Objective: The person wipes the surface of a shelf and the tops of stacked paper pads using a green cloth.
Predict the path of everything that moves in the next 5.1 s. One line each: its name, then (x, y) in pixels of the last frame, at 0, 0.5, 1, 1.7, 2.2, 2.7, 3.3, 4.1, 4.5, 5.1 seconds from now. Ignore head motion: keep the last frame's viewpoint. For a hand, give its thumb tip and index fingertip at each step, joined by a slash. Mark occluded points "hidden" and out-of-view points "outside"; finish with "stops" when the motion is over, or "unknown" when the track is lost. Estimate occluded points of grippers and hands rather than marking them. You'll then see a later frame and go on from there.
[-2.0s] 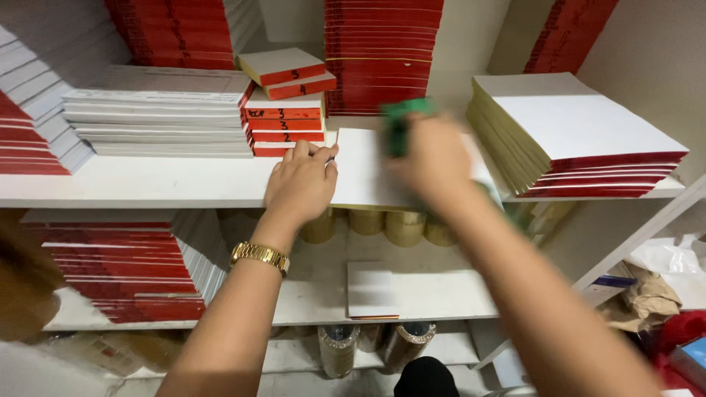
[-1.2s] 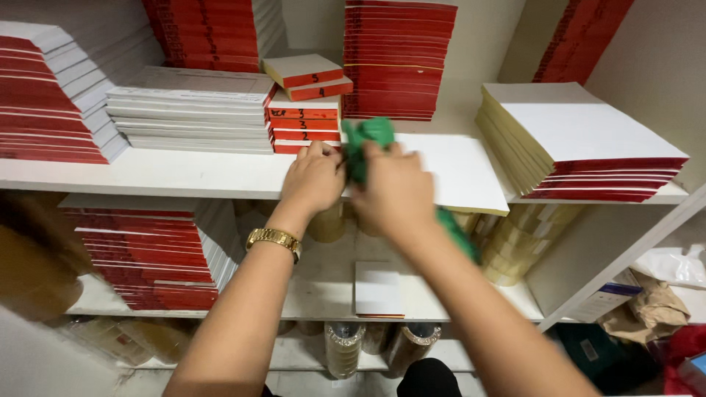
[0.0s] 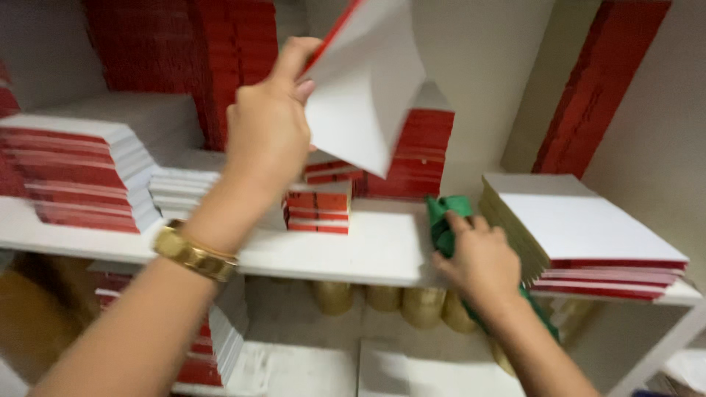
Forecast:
green cloth: (450, 226) (433, 218) (432, 221) (437, 219) (438, 216) (432, 218) (540, 346) (523, 356) (573, 360) (358, 220)
white paper pad with red spine: (364, 88) (412, 91) (410, 87) (402, 85) (405, 86) (403, 94) stops
white paper pad with red spine: (574, 217) (574, 217) (574, 217) (574, 217) (574, 217) (574, 217) (574, 217) (471, 222) (391, 223) (445, 250)
left hand: (299, 97)/(322, 58) (370, 127)/(415, 106) (414, 114)/(398, 100) (467, 110)/(450, 107) (461, 106)/(454, 104) (482, 136)/(473, 96) (567, 273)/(572, 265) (441, 237)/(438, 223) (344, 222)/(337, 206) (358, 237)/(350, 238)
right hand: (438, 265)/(451, 222) (419, 253)/(433, 215) (415, 258)/(431, 214) (423, 263)/(435, 214) (417, 259)/(436, 213) (414, 263)/(429, 214) (527, 375)/(547, 320) (503, 370)/(500, 308) (598, 338)/(578, 311) (355, 258)/(361, 213)

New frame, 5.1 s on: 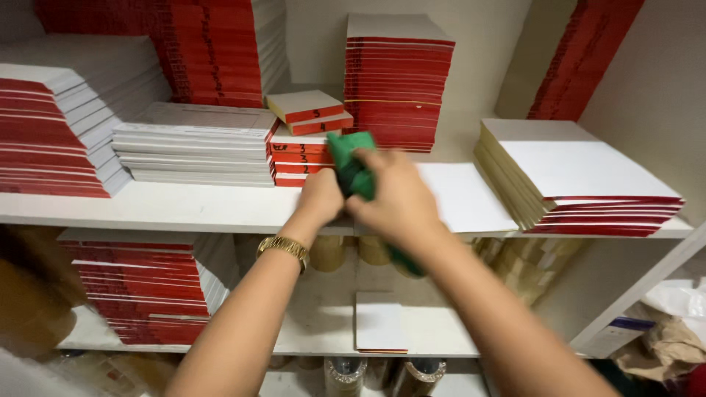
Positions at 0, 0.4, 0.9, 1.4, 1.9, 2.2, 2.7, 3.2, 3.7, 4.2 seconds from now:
green cloth: (355, 168) (450, 166) (459, 173) (462, 181) (423, 188) (398, 179) (410, 162) (463, 163) (469, 202) (552, 205)
white paper pad with red spine: (441, 198) (414, 200) (418, 198) (420, 194) (410, 196) (421, 196) (412, 201) (419, 200) (409, 184) (423, 198)
left hand: (354, 188)/(345, 190) (359, 191)/(356, 192) (356, 189)/(357, 200) (356, 191)/(359, 199) (355, 191)/(357, 192) (356, 190)/(359, 200) (353, 189)/(355, 202) (357, 188)/(356, 191) (362, 180)/(357, 165) (364, 212)/(383, 217)
right hand: (353, 208)/(358, 160) (438, 202)/(444, 169) (450, 205)/(456, 172) (451, 223)/(461, 186) (420, 234)/(423, 196) (385, 224)/(394, 199) (402, 200)/(410, 189) (450, 200)/(460, 173) (454, 241)/(467, 200) (528, 238)/(576, 174)

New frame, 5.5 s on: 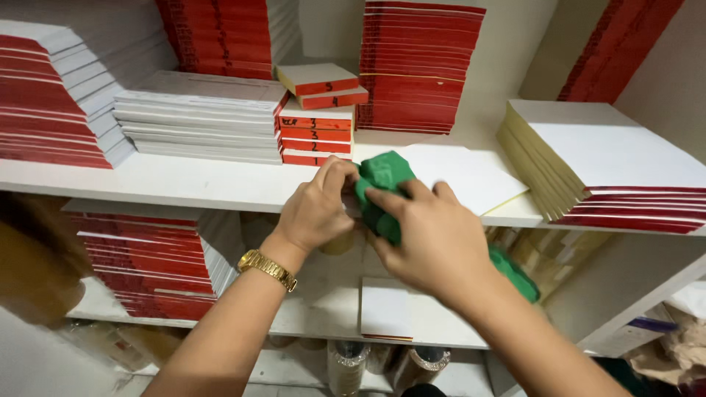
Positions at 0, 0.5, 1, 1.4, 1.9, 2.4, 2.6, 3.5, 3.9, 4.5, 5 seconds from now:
green cloth: (384, 193) (489, 208) (487, 159) (421, 163) (425, 158) (422, 168) (424, 170) (496, 241) (683, 337) (624, 314) (617, 241)
white paper pad with red spine: (447, 179) (411, 178) outside outside outside outside outside hidden hidden hidden hidden
white paper pad with red spine: (607, 143) (607, 143) (607, 143) (607, 143) (607, 143) (607, 143) (607, 143) (607, 143) (623, 140) (548, 149) (421, 182)
left hand: (363, 215)/(353, 187) (391, 209)/(433, 197) outside outside/(389, 2) (453, 52)/(461, 3) (456, 8)/outside (456, 8)/outside (604, 206)/(602, 169) (582, 176)/(586, 172) (513, 147)/(508, 133) (374, 156)/(367, 164)
right hand: (381, 248)/(372, 205) (477, 230)/(484, 181) (474, 191)/(493, 132) (414, 201)/(414, 154) (410, 210)/(413, 156) (408, 217)/(411, 162) (410, 217)/(411, 161) (476, 260)/(490, 231) (704, 380)/(620, 298) (644, 354)/(569, 277) (603, 274)/(550, 198)

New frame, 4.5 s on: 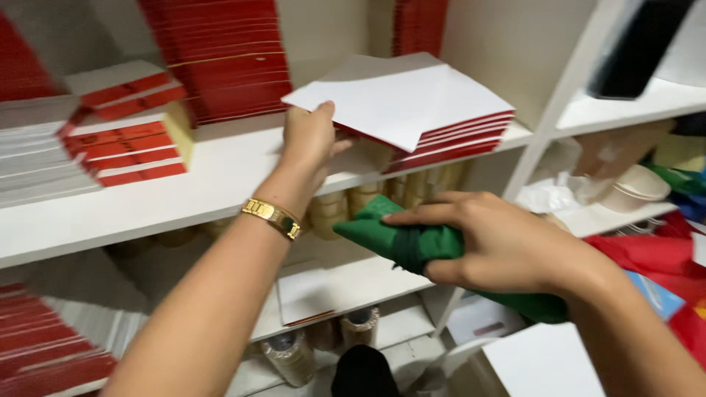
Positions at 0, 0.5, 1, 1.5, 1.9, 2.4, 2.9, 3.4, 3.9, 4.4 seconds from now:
green cloth: (425, 245) (385, 185) (204, 160) (217, 140) (269, 134) (298, 148) (315, 149) (302, 120) (329, 163) (303, 183)
white paper pad with red spine: (373, 104) (275, 165) (336, 159) (333, 159) (285, 170) (285, 163) (292, 163) (289, 166) (278, 174) (318, 154)
left hand: (330, 111)/(328, 97) (202, 153)/(202, 163) (213, 171)/(218, 170) (209, 160)/(217, 160) (203, 163)/(210, 159) (204, 157)/(215, 160) (203, 143)/(219, 170) (211, 167)/(213, 160) (205, 161)/(209, 156) (204, 160)/(209, 159)
right hand: (438, 276)/(384, 224) (377, 219)/(335, 157) (212, 199)/(203, 154) (211, 191)/(217, 162) (261, 177)/(274, 142) (293, 193)/(302, 158) (316, 186)/(321, 155) (300, 154)/(310, 134) (240, 161)/(245, 134) (208, 184)/(214, 159)

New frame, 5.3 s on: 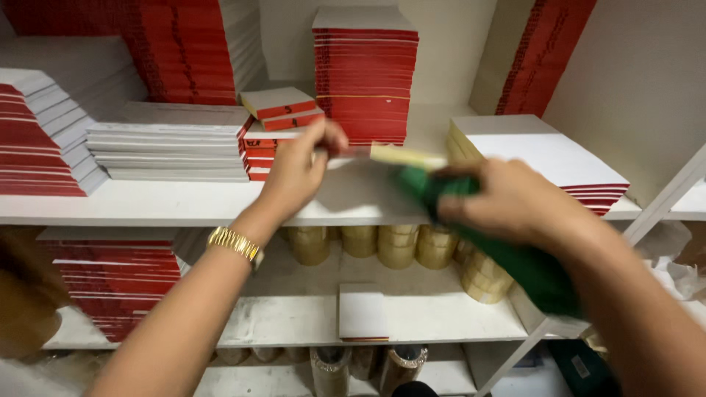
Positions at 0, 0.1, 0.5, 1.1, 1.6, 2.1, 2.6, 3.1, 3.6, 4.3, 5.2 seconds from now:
green cloth: (485, 234) (482, 243) (406, 179) (378, 161) (383, 158) (382, 150) (419, 162) (431, 187) (484, 154) (411, 175) (412, 166)
white paper pad with red spine: (386, 157) (390, 181) (372, 186) (364, 192) (363, 193) (362, 191) (368, 188) (376, 191) (374, 74) (362, 22) (366, 6)
left hand: (320, 165)/(344, 154) (322, 185)/(340, 182) (314, 195)/(329, 200) (322, 202)/(332, 201) (326, 202)/(332, 203) (323, 203)/(330, 168) (323, 197)/(320, 138) (344, 190)/(356, 188) (323, 51)/(299, 75) (339, 10)/(337, 48) (405, 55)/(379, 22)
right hand: (448, 217)/(432, 184) (453, 248)/(413, 215) (377, 159)/(369, 116) (377, 196)/(372, 170) (382, 188)/(377, 166) (376, 178)/(381, 159) (413, 187)/(415, 162) (424, 198)/(421, 167) (489, 160)/(519, 114) (408, 174)/(403, 141) (419, 180)/(415, 143)

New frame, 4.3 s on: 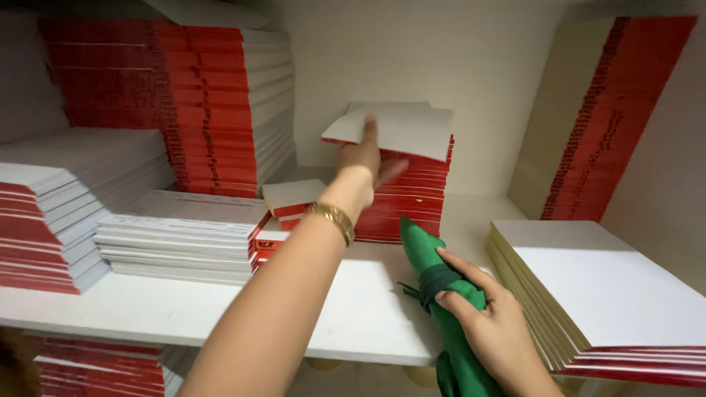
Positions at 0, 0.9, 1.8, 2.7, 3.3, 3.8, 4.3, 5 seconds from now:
green cloth: (448, 303) (448, 287) (450, 286) (455, 285) (473, 354) outside outside (491, 339)
white paper pad with red spine: (393, 130) (397, 114) (393, 112) (397, 114) (404, 129) stops
white paper pad with red spine: (601, 281) (601, 281) (601, 281) (601, 281) (601, 281) (601, 281) (500, 277) (411, 293)
left hand: (369, 118)/(366, 149) (439, 159)/(411, 127) (439, 161)/(412, 124) (397, 135)/(340, 111) (549, 233)/(521, 187) (606, 364)/(577, 312) (414, 232)/(362, 229) (360, 283)/(347, 258)
right hand: (444, 303)/(437, 258) (457, 307)/(452, 259) (456, 310)/(454, 259) (462, 309)/(459, 258) (467, 303)/(461, 288) outside/(472, 389) outside (460, 315)/(465, 255)

